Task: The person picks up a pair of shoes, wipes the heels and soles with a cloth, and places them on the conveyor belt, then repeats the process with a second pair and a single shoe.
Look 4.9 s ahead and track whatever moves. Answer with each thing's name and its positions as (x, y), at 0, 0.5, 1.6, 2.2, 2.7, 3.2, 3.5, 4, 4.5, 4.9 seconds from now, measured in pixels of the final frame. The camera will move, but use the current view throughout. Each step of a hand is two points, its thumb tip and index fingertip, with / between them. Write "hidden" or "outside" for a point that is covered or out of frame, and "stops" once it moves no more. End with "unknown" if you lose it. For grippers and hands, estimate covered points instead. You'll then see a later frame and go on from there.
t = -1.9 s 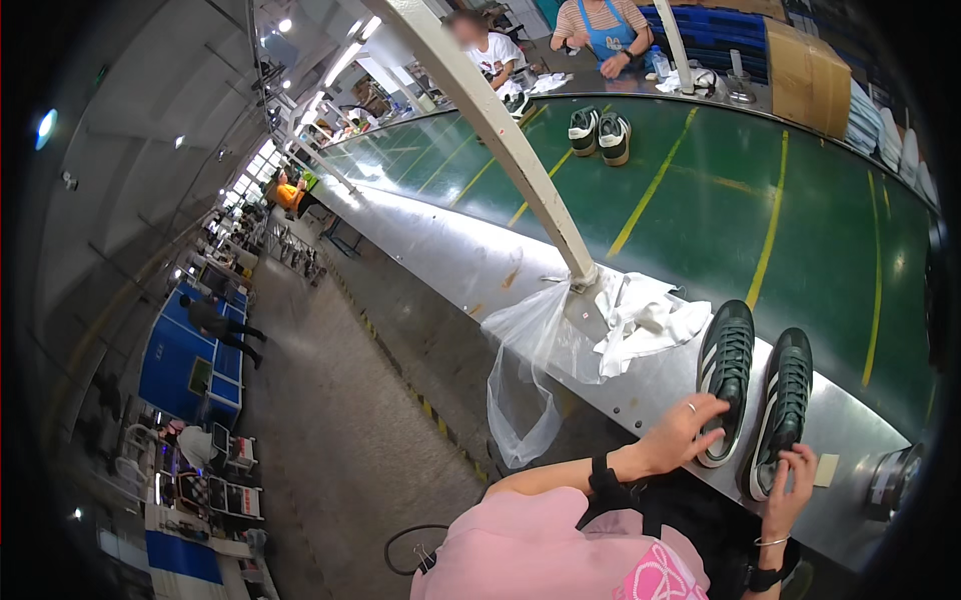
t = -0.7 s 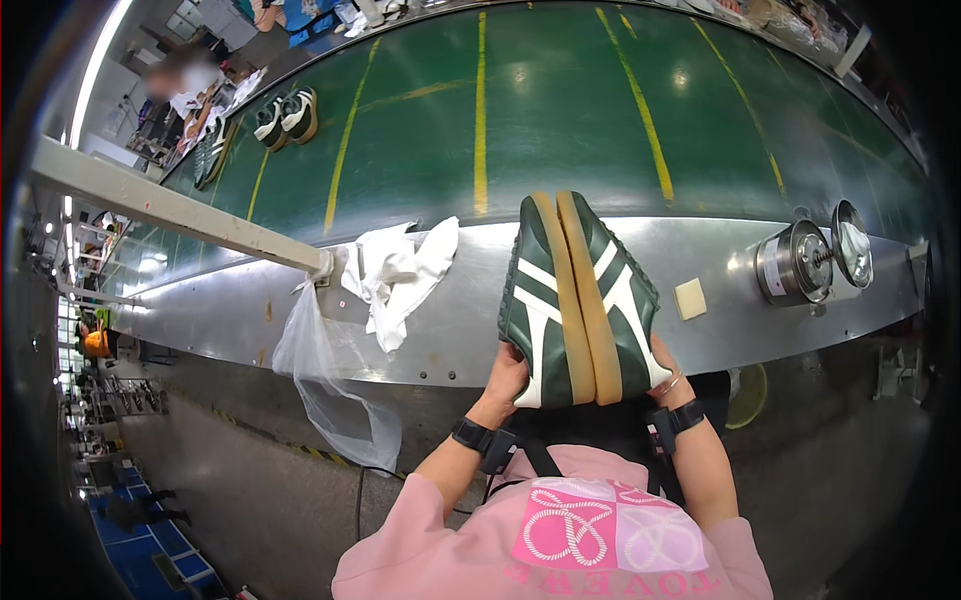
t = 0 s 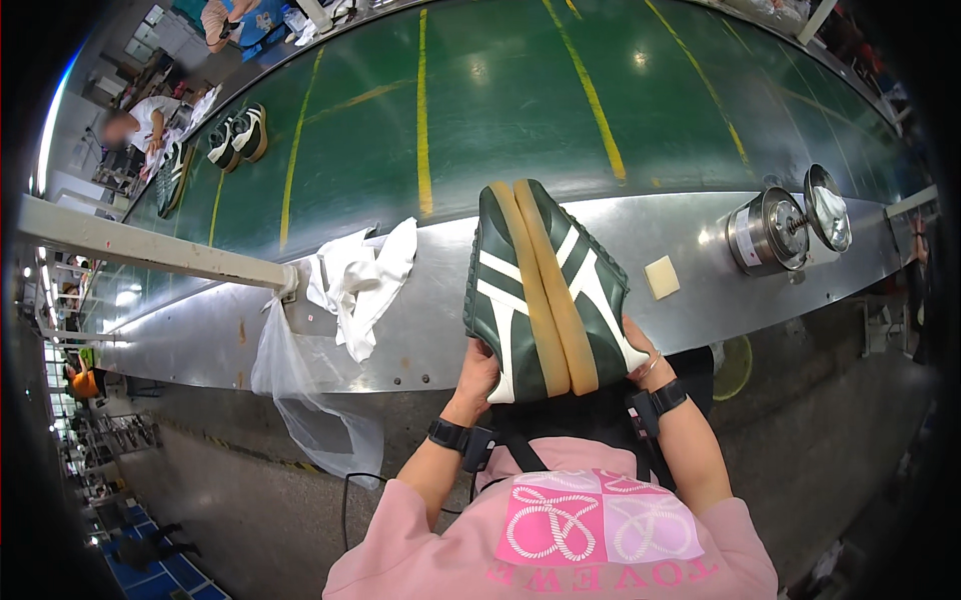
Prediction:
green sneaker with white stripes: (514, 297) (514, 297) (516, 297) (504, 304) (497, 292) stops
pale yellow square eraser: (662, 276) (662, 276) (662, 276) (662, 276) (657, 281) (615, 300) (611, 324) (610, 300) (605, 315) (608, 317)
left hand: (514, 344)/(501, 319) (514, 345)/(501, 320) (509, 358)/(500, 325) (462, 355)/(454, 363) (592, 397)/(572, 321) stops
right hand: (600, 315)/(585, 297) (600, 318)/(585, 301) (597, 321)/(582, 310) (665, 307)/(666, 303) (645, 284)/(663, 262) (602, 305)/(618, 293) (597, 326)/(613, 315) (597, 306)/(607, 298) (597, 313)/(610, 306) (600, 316)/(613, 314)

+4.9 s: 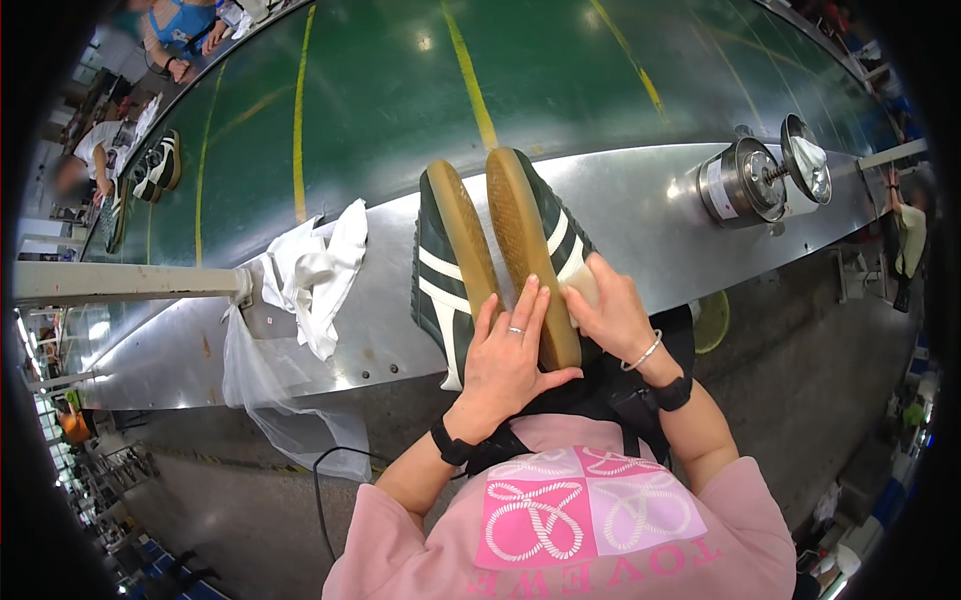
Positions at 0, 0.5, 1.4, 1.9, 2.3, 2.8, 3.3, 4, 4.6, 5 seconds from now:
green sneaker with white stripes: (452, 270) (455, 252) (432, 292) (422, 253) (438, 229) (442, 254) stops
green sneaker with white stripes: (541, 253) (554, 260) (525, 277) (517, 265) (537, 225) (550, 235) (541, 238) stops
pale yellow square eraser: (580, 285) (636, 243) stops
left hand: (577, 374)/(543, 289) (513, 338)/(510, 300) (434, 331)/(422, 297) (455, 285)/(439, 253) (455, 310)/(405, 254) (408, 279)/(398, 261) (388, 279)/(399, 270) (393, 279)/(405, 273) (396, 279)/(408, 273) (394, 270)/(410, 264)
right hand: (570, 285)/(584, 280) (631, 249)/(632, 238) (567, 282)/(564, 243) (548, 264)/(520, 249) (525, 289)/(533, 232) (570, 262)/(577, 228) (587, 257)/(579, 231) (587, 251)/(584, 226) (585, 244)/(579, 217) (579, 241)/(575, 213)

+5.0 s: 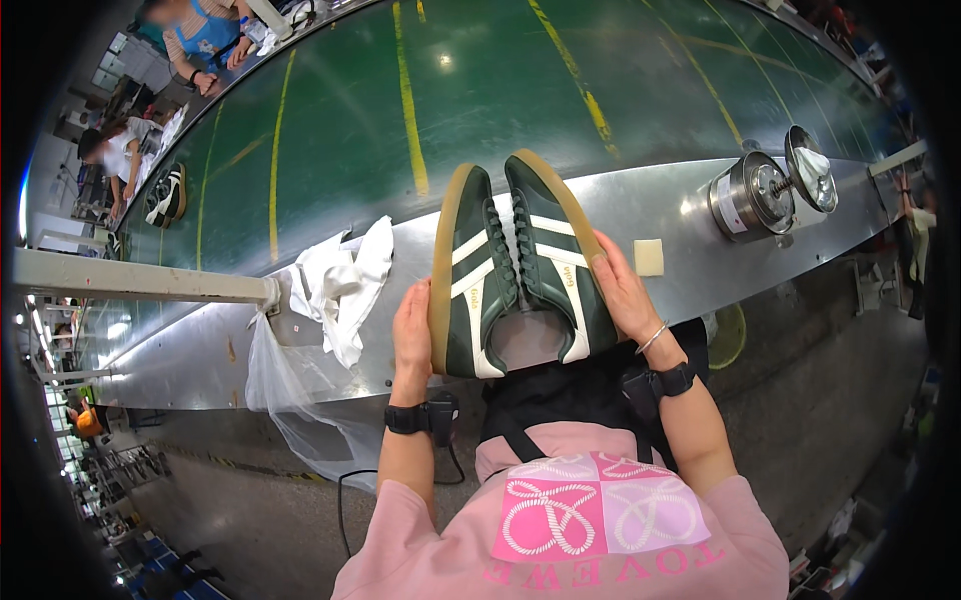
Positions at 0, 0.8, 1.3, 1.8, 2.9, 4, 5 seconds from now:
green sneaker with white stripes: (470, 273) (475, 277) (482, 268) (479, 267) (541, 256) stops
green sneaker with white stripes: (557, 256) (565, 252) (549, 249) (546, 251) (570, 274) (648, 366) (668, 375)
small white wiping cloth: (812, 167) (812, 167) (812, 167) (812, 167) (812, 167) (831, 173) (755, 408)
left hand: (421, 284)/(436, 278) (429, 278)/(461, 273) (432, 270)/(476, 253) (431, 274)/(472, 258) (576, 367)/(568, 300) (677, 438)/(665, 355) (705, 471)/(715, 399)
right hand: (596, 257)/(593, 231) (608, 244)/(574, 240) (593, 236)/(547, 238) (592, 237)/(547, 235) (608, 256)/(579, 263) (827, 183)/(830, 170) (758, 435)/(756, 406)

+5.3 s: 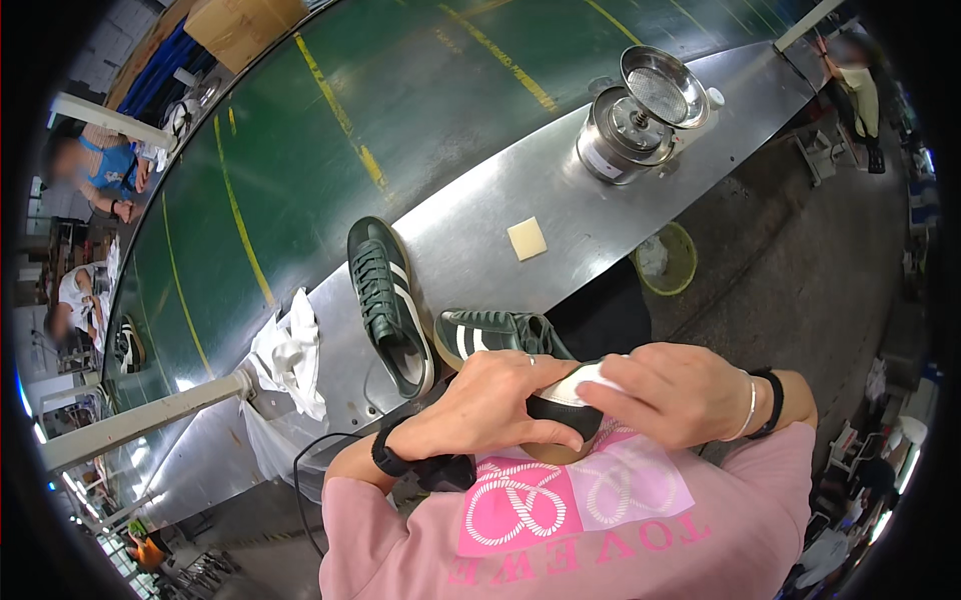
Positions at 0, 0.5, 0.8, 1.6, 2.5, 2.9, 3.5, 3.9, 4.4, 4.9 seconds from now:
green sneaker with white stripes: (390, 306) (390, 306) (390, 306) (390, 306) (390, 306) (390, 306) (390, 306) (390, 306) (390, 306) (421, 370)
green sneaker with white stripes: (518, 367) (510, 373) (511, 387) (513, 376) (504, 389) (496, 383) (450, 258) stops
small white wiping cloth: (598, 374) (599, 376) (592, 361) (537, 382) (555, 357) (550, 322) (611, 216) (678, 65) (644, 98) (649, 98)
left hand: (576, 445)/(573, 372) (548, 453)/(547, 368) (518, 468)/(520, 384) (530, 461)/(539, 377) (496, 472)/(499, 388) (488, 460)/(473, 403) (441, 364)/(434, 338) (402, 389)/(390, 374) (401, 386)/(387, 355) (406, 397)/(397, 359)
right hand: (620, 409)/(596, 384) (611, 395)/(590, 380) (599, 368)/(578, 367) (556, 424)/(550, 393) (563, 374)/(541, 375) (558, 334)/(538, 331) (600, 233)/(594, 212) (675, 87)/(671, 64) (648, 106)/(644, 99) (649, 103)/(644, 90)

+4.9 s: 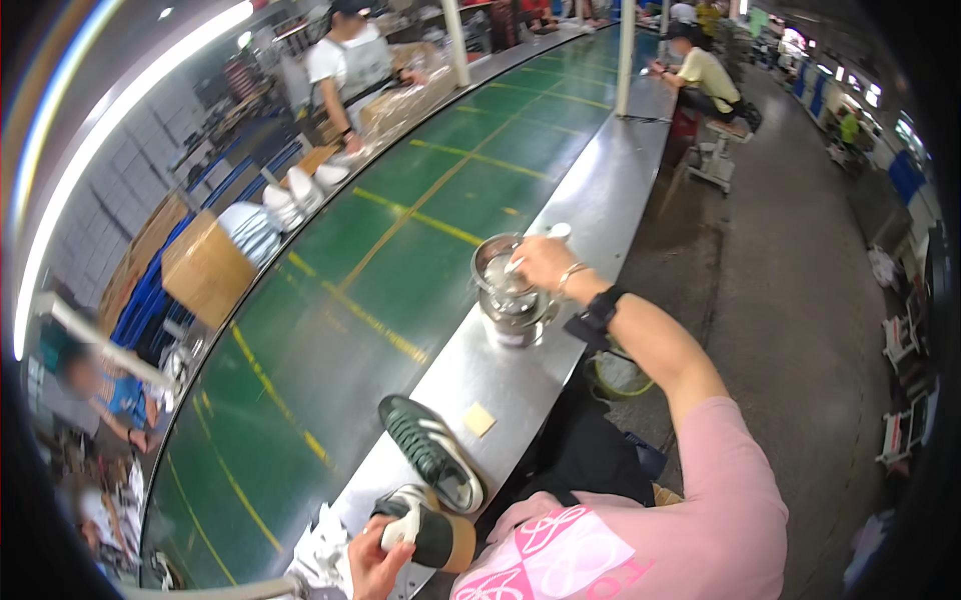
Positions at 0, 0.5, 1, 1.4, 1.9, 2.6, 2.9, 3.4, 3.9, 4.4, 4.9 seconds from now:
green sneaker with white stripes: (422, 528) (442, 540) (440, 539) (437, 544) (440, 545) (436, 547) (430, 549) (427, 548) (426, 548) (431, 544) (420, 542)
small white wiping cloth: (515, 265) (502, 312) (437, 514) (448, 522) (460, 521) (454, 526) (449, 532) (441, 533) (451, 517) (425, 539) (483, 321)
left hand: (416, 547)/(403, 526) (413, 524)/(438, 526) (403, 483)/(460, 517) (412, 476)/(470, 516) (404, 480)/(468, 522) (396, 490)/(463, 529) (378, 504)/(448, 541) (358, 517)/(439, 548) (368, 518)/(440, 543) (394, 500)/(452, 528) (419, 549)/(409, 530)
right hand: (518, 268)/(511, 260) (502, 305)/(486, 299) (458, 514)/(424, 521) (475, 530)/(446, 530) (485, 527)/(456, 525) (477, 527)/(443, 537) (469, 530)/(439, 540) (459, 529)/(432, 539) (468, 519)/(440, 529) (453, 541)/(425, 548) (496, 333)/(471, 333)

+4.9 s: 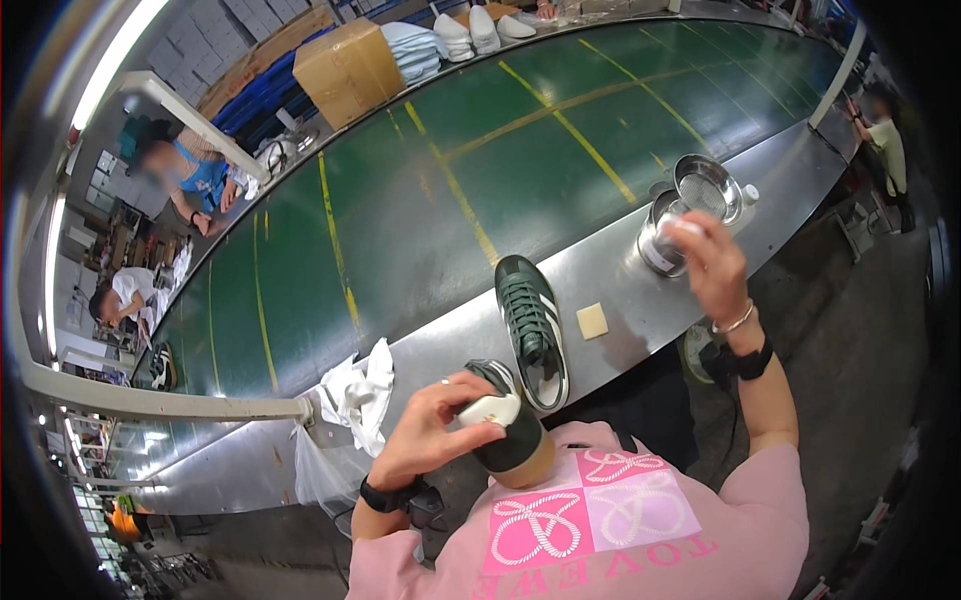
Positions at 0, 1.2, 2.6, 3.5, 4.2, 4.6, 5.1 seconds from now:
green sneaker with white stripes: (506, 427) (456, 351) (498, 251) (496, 238) (431, 324) (457, 356) (474, 343)
small white wiping cloth: (683, 228) (691, 195) hidden hidden (687, 267) (770, 307) hidden
left hand: (502, 436)/(500, 410) (429, 286)/(420, 292) (505, 191)/(447, 167) (496, 183)/(444, 162) (374, 258)/(383, 264) (438, 296)/(432, 283) (501, 379)/(471, 338)
right hand: (685, 246)/(669, 232) (703, 205)/(698, 196) (508, 321)/(503, 305) (509, 323)/(506, 314) (694, 270)/(686, 254) (770, 324)/(776, 309) (700, 355)/(697, 346)

